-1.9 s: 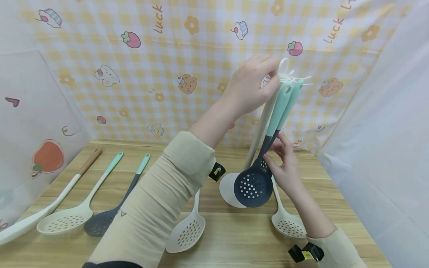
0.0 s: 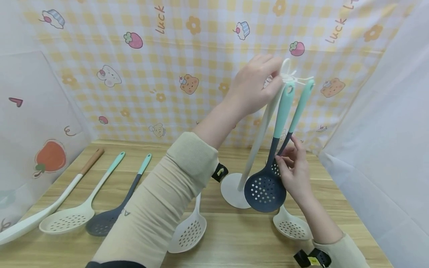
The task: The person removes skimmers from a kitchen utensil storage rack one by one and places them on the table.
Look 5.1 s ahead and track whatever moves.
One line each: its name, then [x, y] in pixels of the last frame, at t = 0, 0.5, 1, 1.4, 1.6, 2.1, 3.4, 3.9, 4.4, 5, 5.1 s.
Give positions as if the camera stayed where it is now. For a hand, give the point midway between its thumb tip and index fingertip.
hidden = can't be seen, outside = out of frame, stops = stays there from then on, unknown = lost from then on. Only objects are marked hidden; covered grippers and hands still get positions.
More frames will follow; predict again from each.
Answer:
dark skimmer with mint handle: [286, 140] [298, 140] [303, 144] [305, 146] [306, 149] [307, 157] [315, 174] [315, 180] [313, 186] [311, 190] [310, 193]
right hand: [283, 147] [294, 146] [301, 148] [303, 151] [305, 153] [307, 159] [315, 171] [314, 177] [312, 183] [312, 188] [311, 189]

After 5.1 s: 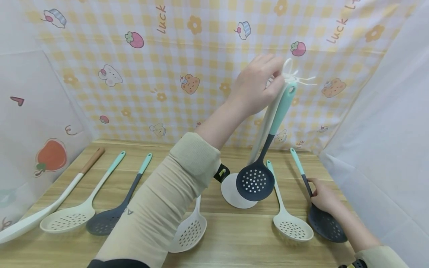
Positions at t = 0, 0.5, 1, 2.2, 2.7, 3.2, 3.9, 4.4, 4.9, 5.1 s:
dark skimmer with mint handle: [310, 193] [309, 195] [308, 197] [306, 198] [306, 198] [306, 200] [305, 204] stops

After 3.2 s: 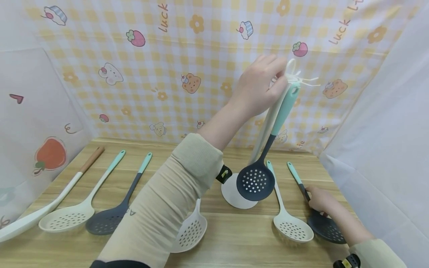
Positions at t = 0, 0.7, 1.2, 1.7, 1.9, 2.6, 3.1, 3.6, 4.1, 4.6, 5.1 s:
dark skimmer with mint handle: [269, 143] [269, 143] [269, 143] [269, 143] [269, 143] [269, 143] [276, 140] [279, 142] [282, 143] [290, 142] [294, 149]
left hand: [277, 78] [277, 77] [278, 78] [282, 79] [284, 79] stops

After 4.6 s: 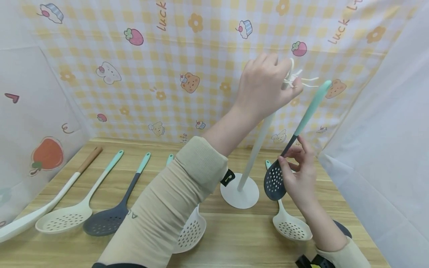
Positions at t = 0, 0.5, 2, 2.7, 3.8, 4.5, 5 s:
dark skimmer with mint handle: [290, 143] [295, 150] [315, 163] [324, 170] [338, 181] [339, 187] [339, 191]
right hand: [288, 149] [294, 155] [315, 161] [324, 165] [338, 177] [338, 184] [339, 189]

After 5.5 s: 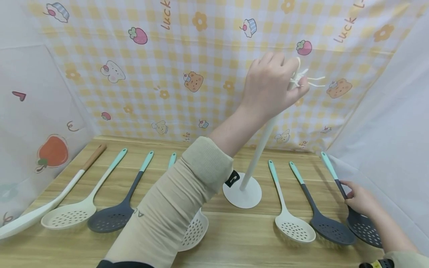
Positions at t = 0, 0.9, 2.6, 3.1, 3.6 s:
left hand: [293, 76] [296, 77] [293, 85] [297, 78] unknown

